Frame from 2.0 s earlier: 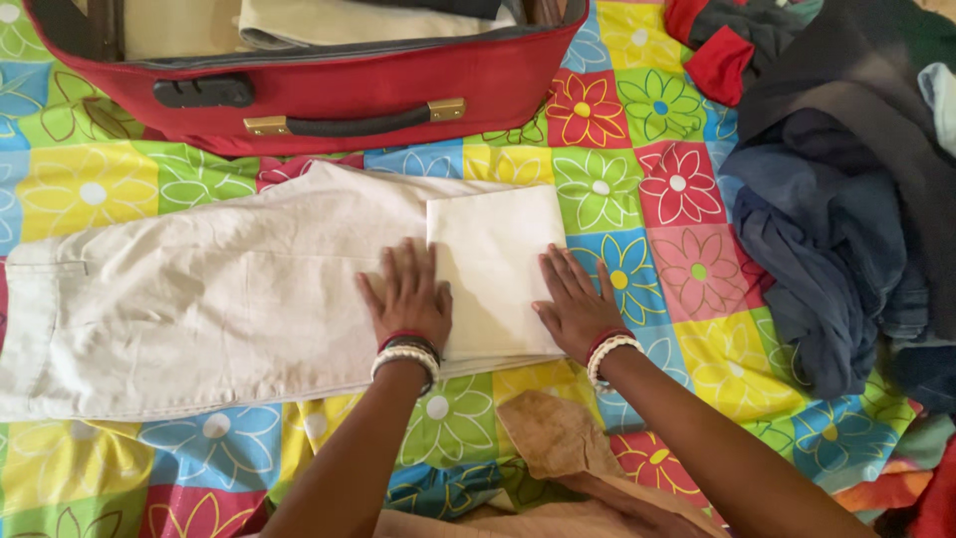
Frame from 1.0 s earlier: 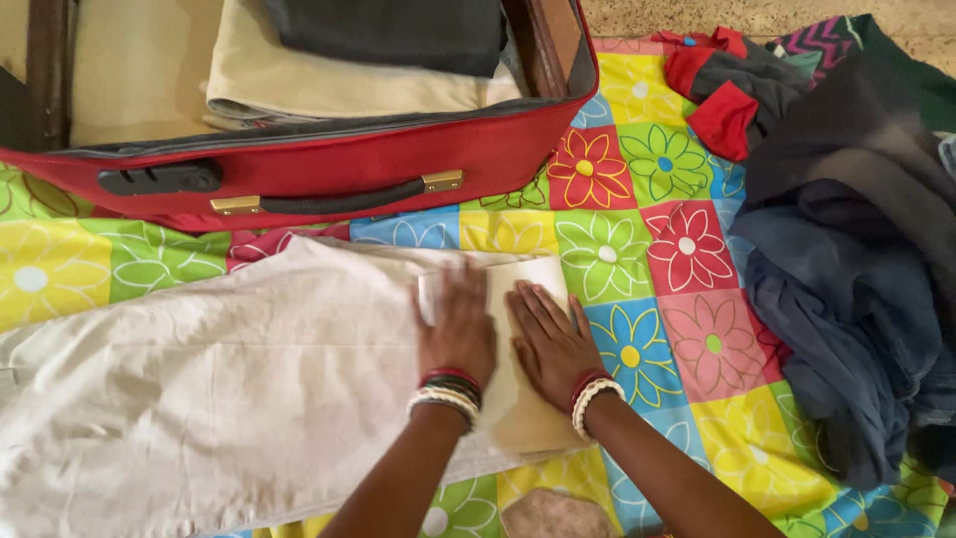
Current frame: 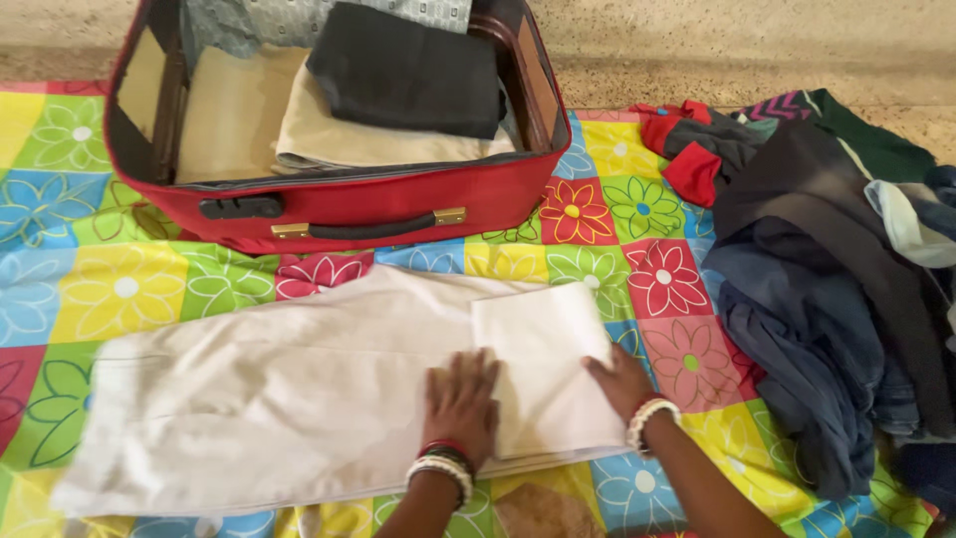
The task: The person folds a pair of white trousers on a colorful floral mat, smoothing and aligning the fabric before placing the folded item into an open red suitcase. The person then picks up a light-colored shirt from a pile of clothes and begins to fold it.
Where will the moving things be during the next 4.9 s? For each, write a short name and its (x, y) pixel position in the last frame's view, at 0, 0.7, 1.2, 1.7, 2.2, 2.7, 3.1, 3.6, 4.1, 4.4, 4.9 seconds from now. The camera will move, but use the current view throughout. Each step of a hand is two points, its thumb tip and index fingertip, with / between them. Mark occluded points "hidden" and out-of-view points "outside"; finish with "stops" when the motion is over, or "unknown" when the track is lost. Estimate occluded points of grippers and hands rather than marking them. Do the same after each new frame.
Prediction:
white trousers: (351, 396) (320, 398) (328, 388) (332, 387) stops
left hand: (495, 404)/(495, 357) (397, 324)/(428, 325) (395, 360)/(391, 352) (400, 370)/(365, 340) (423, 380)/(410, 335) (411, 389)/(404, 373) (404, 412)/(390, 398) (421, 378)/(425, 332) (421, 365)/(412, 319) stops
right hand: (583, 359)/(593, 348) (477, 361)/(460, 340) (480, 378)/(468, 352) (441, 384)/(424, 343) (436, 403)/(429, 352) (473, 369)/(465, 336) (464, 391)/(448, 358) (436, 390)/(432, 343) (439, 382)/(425, 339) (457, 343)/(453, 300) (405, 368)/(402, 321)

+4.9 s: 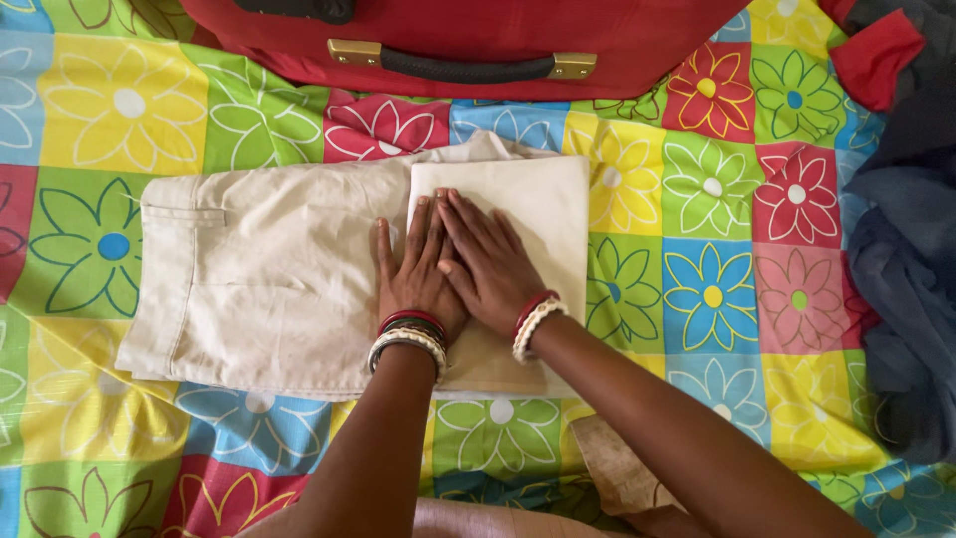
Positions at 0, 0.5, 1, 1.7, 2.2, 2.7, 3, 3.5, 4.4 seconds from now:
right hand: (446, 265)/(449, 204) (520, 222)/(541, 162) (524, 209)/(539, 158) (520, 224)/(525, 170) (489, 253)/(475, 208) (477, 263)/(468, 210) (536, 215)/(540, 164) (478, 269)/(473, 217) (543, 305)/(559, 250)

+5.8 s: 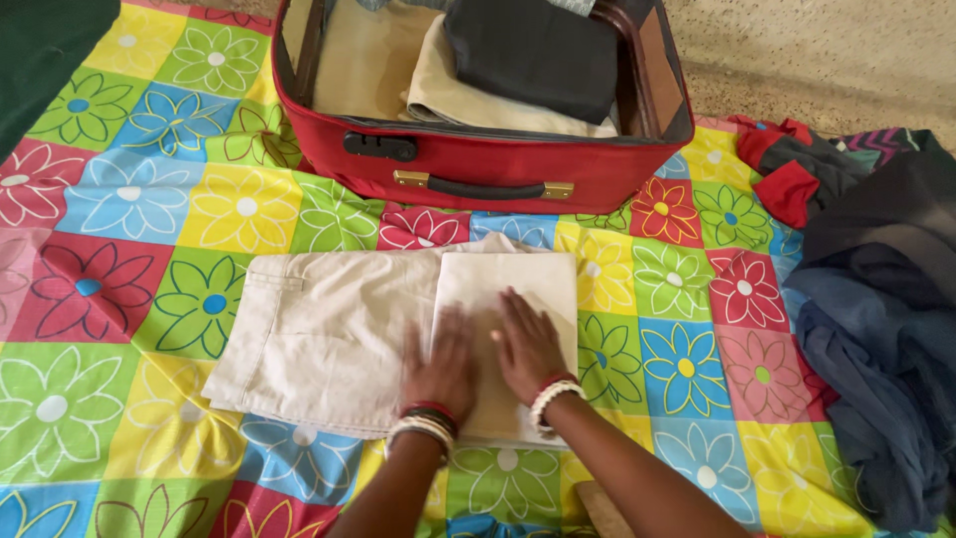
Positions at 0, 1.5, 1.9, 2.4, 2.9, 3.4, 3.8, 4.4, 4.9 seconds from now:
white trousers: (400, 344) (403, 343) (399, 349) (403, 343) (421, 340) (397, 345) (370, 336) (464, 326) (449, 333)
left hand: (471, 364)/(468, 320) (448, 348)/(443, 305) (444, 354)/(437, 310) (454, 352)/(445, 310) (425, 298)/(435, 297) (345, 323)/(360, 332) (303, 312)/(295, 311) (393, 309)/(380, 309) (476, 335)/(470, 295)
right hand: (497, 336)/(503, 295) (551, 331)/(579, 300) (555, 335)/(566, 321) (563, 326)/(563, 329) (499, 285)/(493, 270) (462, 311)/(468, 280) (445, 319)/(443, 313) (526, 326)/(522, 303) (474, 375)/(482, 324)

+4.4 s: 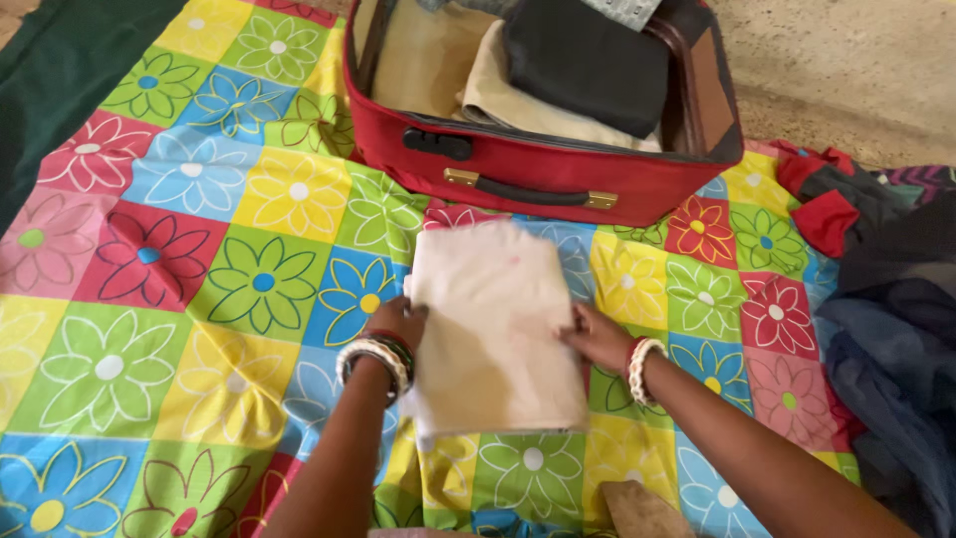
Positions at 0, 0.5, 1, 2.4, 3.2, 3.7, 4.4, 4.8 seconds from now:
white trousers: (490, 326) (477, 330) (484, 332) (464, 324) (464, 316) (460, 327) (459, 338) (472, 339)
left hand: (423, 302)/(409, 302) (503, 334)/(501, 296) (410, 261)/(406, 256) (452, 345)/(447, 302) (452, 336)/(450, 290) (476, 347)/(478, 306) (462, 297)/(463, 254) (405, 278)/(382, 243)
right hand: (552, 331)/(548, 308) (497, 374)/(509, 324) (482, 451)/(453, 377) (468, 377)/(462, 332) (492, 324)/(486, 281) (502, 386)/(492, 338) (476, 309)/(468, 267) (536, 300)/(557, 262)

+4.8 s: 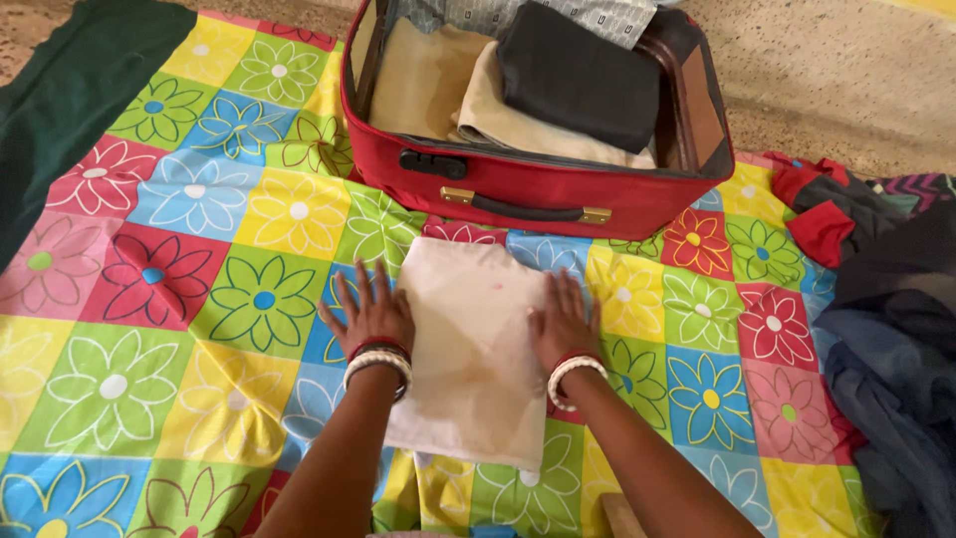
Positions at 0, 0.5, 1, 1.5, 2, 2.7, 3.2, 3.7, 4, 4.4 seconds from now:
white trousers: (468, 351) (471, 341) (469, 334) (465, 330) (464, 333) (467, 329) (463, 336) (471, 329) (461, 339) (466, 328)
left hand: (400, 292)/(377, 257) (418, 334)/(408, 294) (462, 341)/(457, 299) (467, 344)/(455, 298) (462, 348)/(452, 304) (450, 339)/(451, 300) (494, 342)/(496, 307) (409, 307)/(384, 268) (481, 328)/(483, 284) (479, 318)/(478, 275)
right hand: (531, 311)/(552, 273) (510, 342)/(511, 299) (467, 376)/(460, 334) (494, 285)/(487, 250) (483, 354)/(485, 308) (516, 349)/(517, 305) (460, 400)/(471, 347) (542, 334)/(557, 294) (493, 332)/(498, 290) (506, 306)/(511, 266)

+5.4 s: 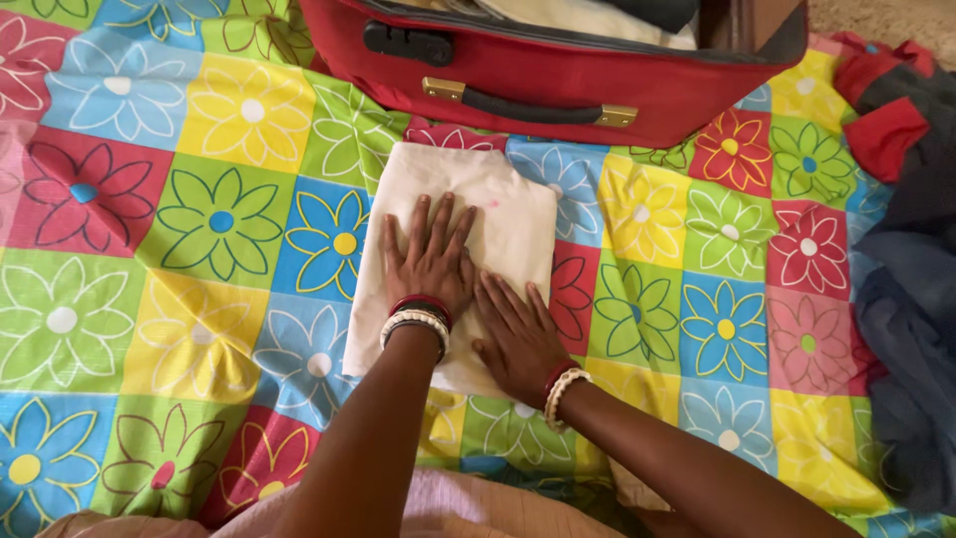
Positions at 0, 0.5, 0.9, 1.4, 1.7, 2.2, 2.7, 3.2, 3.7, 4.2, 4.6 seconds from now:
white trousers: (454, 269) (449, 272) (461, 268) (465, 296) (456, 305) (523, 262) (617, 65) outside outside outside outside
left hand: (463, 256)/(469, 205) (462, 252)/(468, 207) (415, 253)/(406, 202) (412, 272)/(357, 231) (401, 274)/(371, 267) (435, 200)/(399, 196) outside outside outside (397, 27)/outside outside/(402, 17)
right hand: (476, 338)/(479, 281) (549, 215)/(556, 178) (455, 377)/(427, 328) (518, 318)/(540, 271) (520, 306)/(518, 271) (618, 234)/(594, 194) (736, 65)/outside outside (485, 23)/outside (462, 46)/outside (516, 70)/(513, 47)

